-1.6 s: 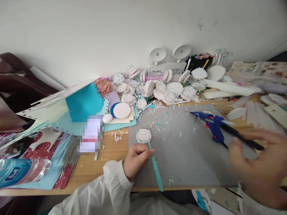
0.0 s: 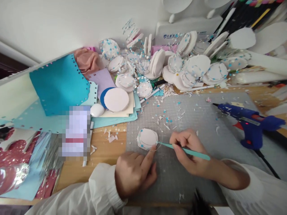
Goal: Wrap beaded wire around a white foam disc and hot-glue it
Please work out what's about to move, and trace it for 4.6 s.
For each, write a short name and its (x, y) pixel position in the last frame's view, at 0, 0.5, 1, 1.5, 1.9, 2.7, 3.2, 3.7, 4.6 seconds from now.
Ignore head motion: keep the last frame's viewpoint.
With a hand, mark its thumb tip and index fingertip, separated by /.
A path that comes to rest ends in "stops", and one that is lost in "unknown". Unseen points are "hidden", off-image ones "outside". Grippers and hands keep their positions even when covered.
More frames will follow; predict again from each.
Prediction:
teal tweezers: (186, 151) (184, 155) (184, 155) (183, 157) (182, 157) (218, 145) (224, 138) (221, 139) (218, 138)
white foam disc with beaded wire: (148, 139) (148, 139) (147, 139) (148, 139) (147, 139) (147, 139) (155, 144) (154, 139) (156, 146)
left hand: (153, 162)/(157, 147) (152, 161)/(157, 146) (152, 161)/(157, 147) (153, 161)/(157, 147) (152, 161)/(157, 148) (150, 157)/(156, 150) (156, 156)/(152, 126) (159, 146)/(155, 123) (82, 130)/(58, 121)
right hand: (174, 146)/(182, 148) (172, 149)/(180, 152) (173, 149)/(181, 152) (171, 151)/(178, 155) (171, 151)/(178, 156) (207, 134)/(218, 143) (215, 126)/(227, 136) (213, 128)/(222, 136) (209, 128)/(220, 137)

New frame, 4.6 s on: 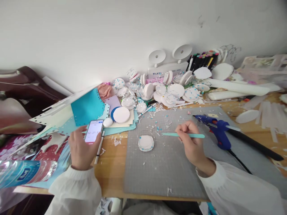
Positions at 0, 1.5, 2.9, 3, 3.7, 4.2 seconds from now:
teal tweezers: (184, 135) (190, 135) (172, 149) (171, 151) (169, 166) (169, 166)
left hand: (100, 132)/(88, 126) (154, 148)/(151, 131) (155, 155)/(158, 150) (153, 157)/(158, 155) (146, 173)/(148, 177) (146, 171)/(152, 176)
right hand: (178, 129)/(185, 134) (184, 128)/(190, 131) (177, 145)/(175, 147) (176, 150)/(175, 150) (168, 175)/(165, 171) (170, 172)/(169, 168)

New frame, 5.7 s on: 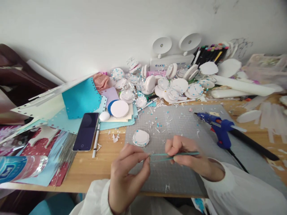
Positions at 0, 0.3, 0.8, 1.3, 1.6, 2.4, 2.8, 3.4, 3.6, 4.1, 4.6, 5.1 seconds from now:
teal tweezers: (174, 156) (197, 125) (182, 126) (175, 128) (173, 131) (175, 128) (175, 130) (174, 130) (174, 130) (170, 127) (174, 124) (170, 126)
left hand: (146, 156)/(151, 157) (107, 151)/(109, 149) (109, 167)/(109, 163) (96, 166)/(90, 186) (108, 169)/(107, 180) (147, 173)/(133, 170) (150, 165)/(134, 167) (150, 168)/(133, 168) (150, 168)/(134, 169) (151, 167)/(134, 169) stops
right hand: (176, 159)/(177, 160) (188, 125)/(189, 123) (173, 125)/(175, 126) (168, 127)/(168, 129) (167, 129)/(167, 131) (169, 128)/(170, 129) (168, 129)/(169, 130) (168, 128)/(168, 130) (168, 128)/(167, 130) (165, 126)/(164, 126) (166, 122)/(167, 124) (163, 125)/(164, 126)

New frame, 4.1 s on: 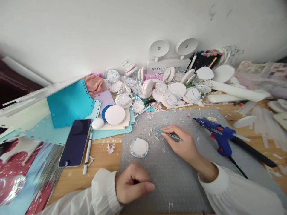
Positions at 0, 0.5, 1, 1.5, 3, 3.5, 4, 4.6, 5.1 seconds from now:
teal tweezers: (171, 136) (175, 132) (171, 134) (175, 133) (184, 161) (186, 147) (191, 150) outside outside
left hand: (155, 188)/(134, 189) (155, 190)/(134, 189) (156, 189)/(134, 187) (156, 190)/(134, 187) (153, 161)/(154, 157) (147, 171)/(148, 168) outside outside outside
right hand: (165, 134)/(164, 134) (167, 131)/(167, 132) (163, 133)/(164, 134) (167, 131)/(168, 133) (177, 162)/(182, 164) (183, 148)/(184, 149) (187, 151)/(187, 151) outside outside

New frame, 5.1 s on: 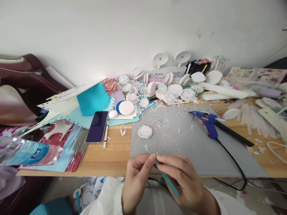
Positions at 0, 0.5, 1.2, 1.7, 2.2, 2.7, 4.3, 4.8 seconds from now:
blue hot glue gun: (209, 121) (209, 121) (209, 121) (218, 114) (180, 122) (178, 124) (178, 123) (208, 120)
teal tweezers: (164, 173) (142, 185) (134, 170) (144, 146) (142, 143) (143, 143) (143, 144) (144, 149)
white foam disc with beaded wire: (145, 132) (144, 132) (142, 125) stops
small light blue bead: (146, 147) (138, 156) (135, 144) (150, 130) (149, 130) (151, 132) (151, 132) (148, 133)
left hand: (154, 155)/(160, 169) (142, 163)/(144, 184) (138, 152)/(137, 169) (151, 136)/(147, 148) (149, 133)/(146, 148) (150, 134)/(148, 149) (150, 134)/(147, 150) (150, 136)/(149, 151)
right hand: (169, 172)/(158, 166) (153, 131)/(151, 132) (208, 129)/(215, 125) (205, 121)/(215, 125) (172, 127)/(178, 132) (172, 129)/(180, 136) (174, 126)/(178, 126) (201, 125)/(209, 129)

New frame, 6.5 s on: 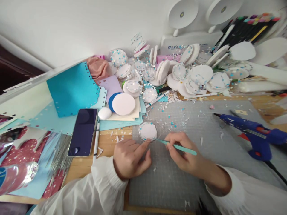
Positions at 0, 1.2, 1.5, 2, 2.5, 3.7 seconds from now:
teal tweezers: (178, 147) (179, 148) (178, 149) (177, 149) (190, 154) (195, 122)
white foam disc with beaded wire: (148, 131) (149, 134) (149, 134) (149, 134) (150, 136) (153, 136)
left hand: (148, 150)/(152, 142) (148, 149)/(150, 144) (150, 153)/(154, 143) (149, 160)/(153, 154) (150, 144)/(150, 139) (144, 157)/(154, 158)
right hand: (168, 147)/(170, 147) (170, 146)/(170, 147) (170, 146)/(169, 148) (169, 147)/(169, 150) (181, 149)/(183, 152) (193, 122)/(191, 123)

